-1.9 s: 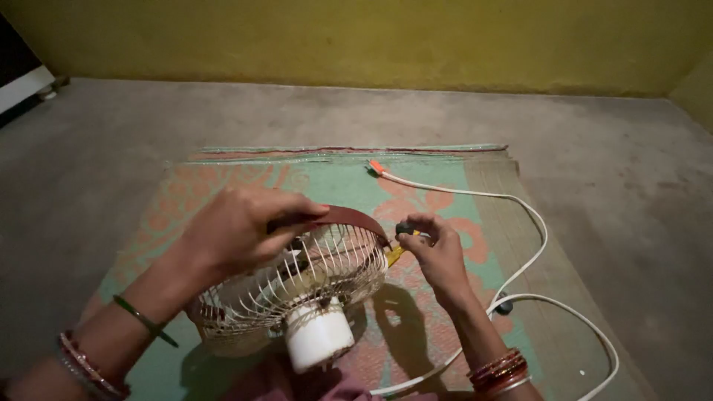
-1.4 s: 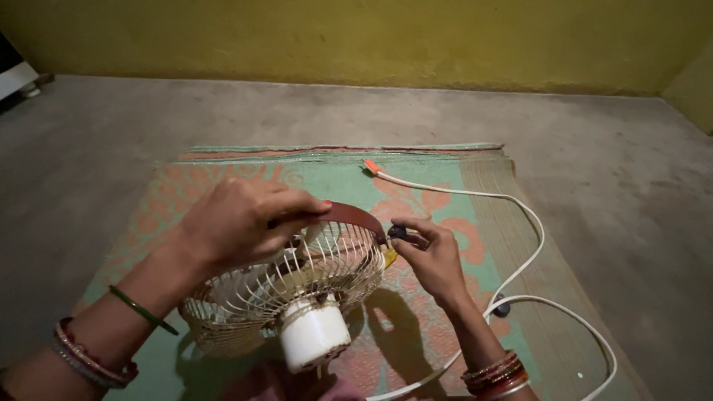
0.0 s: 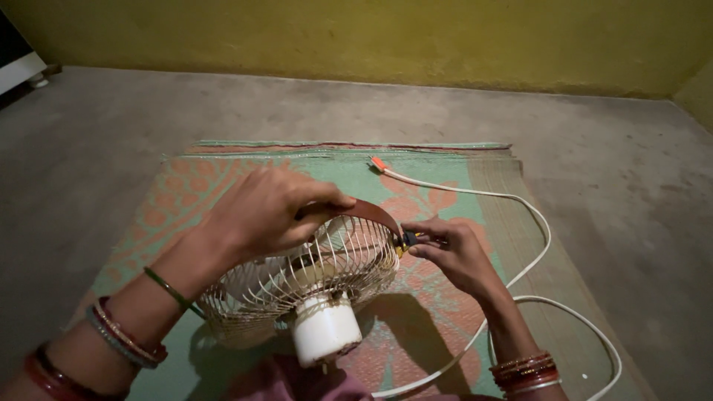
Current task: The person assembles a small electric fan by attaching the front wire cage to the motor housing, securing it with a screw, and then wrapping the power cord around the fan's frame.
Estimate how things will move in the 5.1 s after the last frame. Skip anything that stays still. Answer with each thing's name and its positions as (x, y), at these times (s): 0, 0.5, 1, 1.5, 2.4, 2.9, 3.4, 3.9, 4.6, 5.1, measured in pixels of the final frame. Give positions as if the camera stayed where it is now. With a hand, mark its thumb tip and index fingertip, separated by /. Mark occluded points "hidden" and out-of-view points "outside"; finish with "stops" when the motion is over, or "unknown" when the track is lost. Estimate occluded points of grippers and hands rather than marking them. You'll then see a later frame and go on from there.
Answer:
curved brown fan bracket: (340, 208) (342, 210) (340, 210) (343, 211) (346, 214) (348, 213) (348, 214) (346, 213) (352, 216) (357, 211)
black screw knob: (409, 238) (406, 243) (405, 242) (407, 247) (413, 251) (413, 249) (412, 254) stops
left hand: (334, 216)/(347, 207) (340, 218)/(349, 210) (340, 221)/(350, 212) (345, 220)/(353, 215) (346, 226)/(360, 215) (347, 224)/(360, 214) (348, 223)/(360, 214) (342, 224)/(357, 212) (348, 226)/(359, 219) (354, 215)/(364, 209)
right hand: (412, 253)/(402, 225) (409, 232)/(408, 253) (411, 239)/(408, 236) (411, 241)/(409, 237) (413, 232)/(416, 261) (414, 227)/(416, 265) (409, 237)/(410, 255) (412, 235)/(405, 253) (409, 235)/(407, 265) (408, 231)/(402, 253)

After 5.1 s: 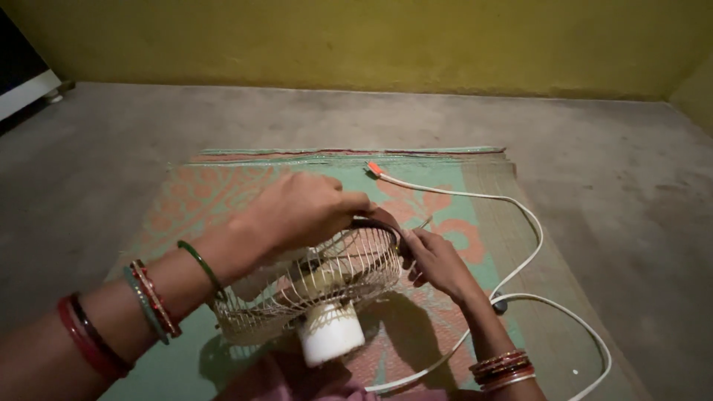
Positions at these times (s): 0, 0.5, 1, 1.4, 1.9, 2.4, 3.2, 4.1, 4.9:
small white wire-cage fan with cord: (313, 285) (315, 282) (315, 278) (316, 279) (312, 276) (312, 271) (312, 270) (311, 267) (315, 265)
curved brown fan bracket: (356, 212) (360, 205) (357, 205) (353, 207) (349, 205) (341, 198) (339, 199) (334, 198) (345, 198)
left hand: (353, 216)/(363, 210) (350, 209)/(372, 205) (349, 211)/(369, 201) (346, 207)/(368, 197) (337, 208)/(361, 197) (330, 198)/(352, 190) (318, 200)/(342, 193) (315, 197)/(338, 190) (330, 195)/(351, 188)
right hand: (407, 232)/(402, 254) (411, 235)/(402, 259) (413, 251)/(403, 236) (413, 243)/(403, 247) (408, 241)/(399, 229) (407, 238)/(397, 247) (407, 249)/(399, 231) (400, 238)/(407, 241) (406, 233)/(403, 243)

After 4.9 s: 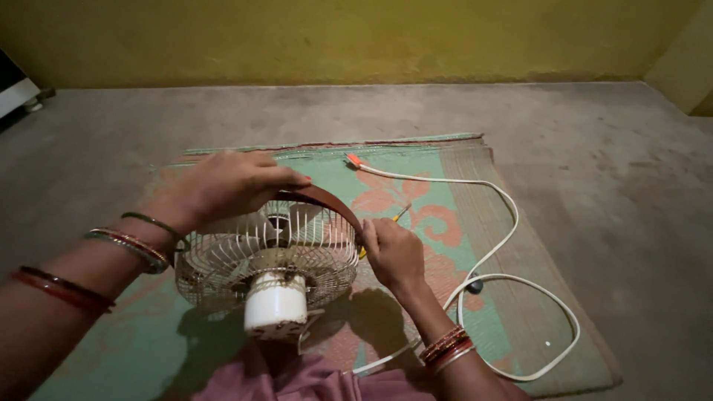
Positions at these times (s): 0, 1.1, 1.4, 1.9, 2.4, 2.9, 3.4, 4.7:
small white wire-cage fan with cord: (270, 261) (273, 272) (276, 281) (281, 276) (286, 259) (309, 240) (322, 235) (331, 218)
curved brown fan bracket: (299, 193) (309, 202) (311, 208) (324, 191) (321, 175) (303, 161) (320, 155) (366, 153)
black screw knob: (365, 236) (370, 242) (376, 233) (380, 241) (384, 238) hidden hidden hidden
left hand: (283, 190)/(304, 183) (297, 197)/(314, 194) (303, 208)/(319, 199) (320, 189)/(335, 183) (331, 185)/(330, 176) (312, 204)/(319, 160) (327, 177)/(298, 118) (351, 204)/(350, 145)
right hand: (368, 226)/(367, 236) (374, 221)/(374, 249) (371, 220)/(383, 229) (293, 271)/(310, 228) (305, 258)/(320, 212) (357, 220)/(370, 180) (354, 222)/(394, 188) (368, 248)/(340, 250)

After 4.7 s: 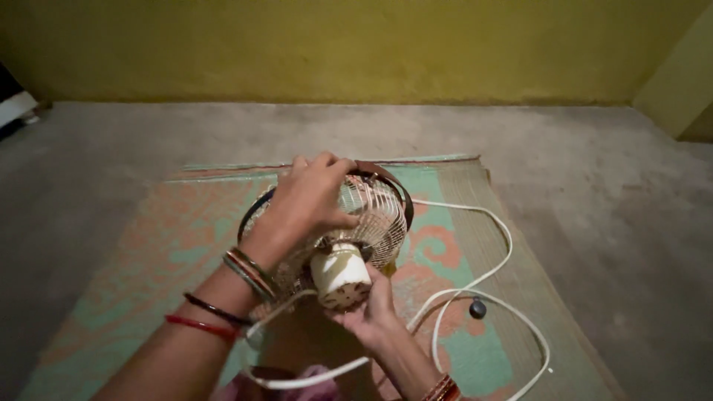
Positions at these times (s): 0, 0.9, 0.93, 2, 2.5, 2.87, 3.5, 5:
small white wire-cage fan with cord: (330, 234) (321, 236) (321, 236) (365, 204) (370, 204) (346, 214) (327, 219) (338, 222)
curved brown fan bracket: (365, 168) (374, 186) (376, 192) (427, 204) (391, 202) (342, 186) (326, 197) (342, 219)
left hand: (352, 221)/(351, 161) (343, 242)/(344, 165) (340, 243)/(344, 168) (402, 257)/(386, 187) (359, 218)/(369, 198) (304, 198)/(320, 178) (295, 206)/(317, 175) (320, 265)/(347, 193)
right hand: (367, 264)/(337, 265) (380, 215)/(403, 191) (378, 216)/(399, 194) (414, 210)/(417, 210) (413, 215)/(428, 197) (392, 209)/(388, 199) (302, 261)/(377, 200) (328, 268)/(385, 190)

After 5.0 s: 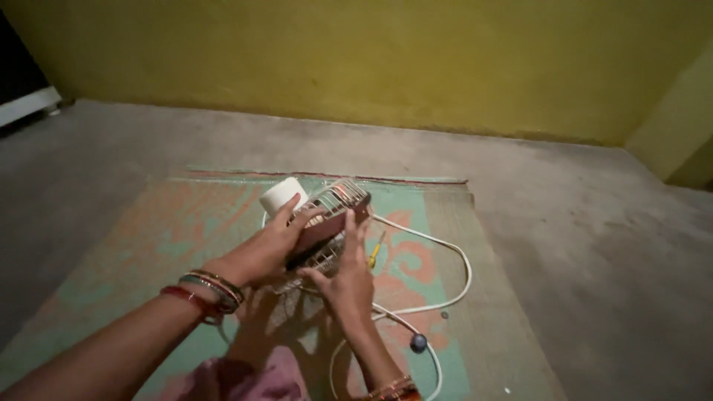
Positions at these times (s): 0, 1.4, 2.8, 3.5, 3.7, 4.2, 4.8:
small white wire-cage fan with cord: (314, 234) (318, 204) (326, 261) (313, 261) (315, 260) (308, 252) (308, 215)
curved brown fan bracket: (319, 232) (339, 190) (274, 237) (255, 254) (255, 259) (233, 267) (332, 216)
left hand: (295, 271)/(324, 210) (314, 225)/(335, 178) (330, 280)/(369, 283) (315, 314)/(348, 299) (312, 339)/(353, 297) (318, 288)/(341, 272) (313, 240)/(330, 204)
right hand: (300, 273)/(356, 210) (310, 233)/(367, 191) (443, 318)/(450, 316) (396, 286)/(397, 284) (388, 280)/(390, 275) (387, 272)/(389, 266) (364, 266)/(362, 263)

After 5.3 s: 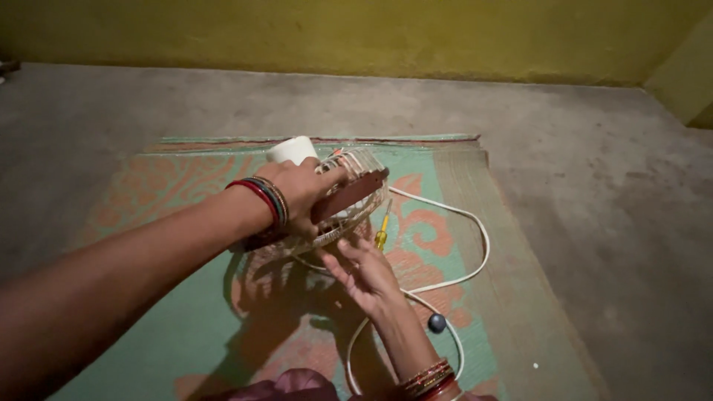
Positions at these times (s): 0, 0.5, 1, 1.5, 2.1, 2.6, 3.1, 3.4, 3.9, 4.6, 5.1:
small white wire-cage fan with cord: (317, 200) (318, 206) (312, 198) (311, 200) (312, 199) (311, 200) (308, 200) (309, 201) (308, 199) (303, 200) (290, 220)
curved brown fan bracket: (340, 200) (335, 198) (333, 178) (336, 178) (339, 171) (338, 173) (337, 171) (338, 171) (337, 170) (326, 164) (315, 177)
small metal washer: hidden hidden (401, 180) (381, 159) (365, 154) (357, 153) hidden hidden hidden hidden hidden
left hand: (316, 235)/(343, 182) (309, 232)/(342, 168) (307, 201)/(349, 160) (309, 194)/(340, 171) (300, 191)/(351, 161) (301, 195)/(351, 163) (301, 193)/(349, 163) (300, 192)/(348, 163) (295, 186)/(344, 157) (294, 179)/(313, 168) (279, 199)/(290, 189)
right hand: (344, 244)/(340, 235) (353, 244)/(350, 248) (416, 190)/(417, 184) (397, 162)/(399, 158) (387, 157)/(381, 154) (380, 155)/(377, 159) (374, 158)/(370, 161) (373, 163)/(369, 159) (386, 164)/(372, 154) (381, 160)/(370, 154) (364, 181)/(363, 171)

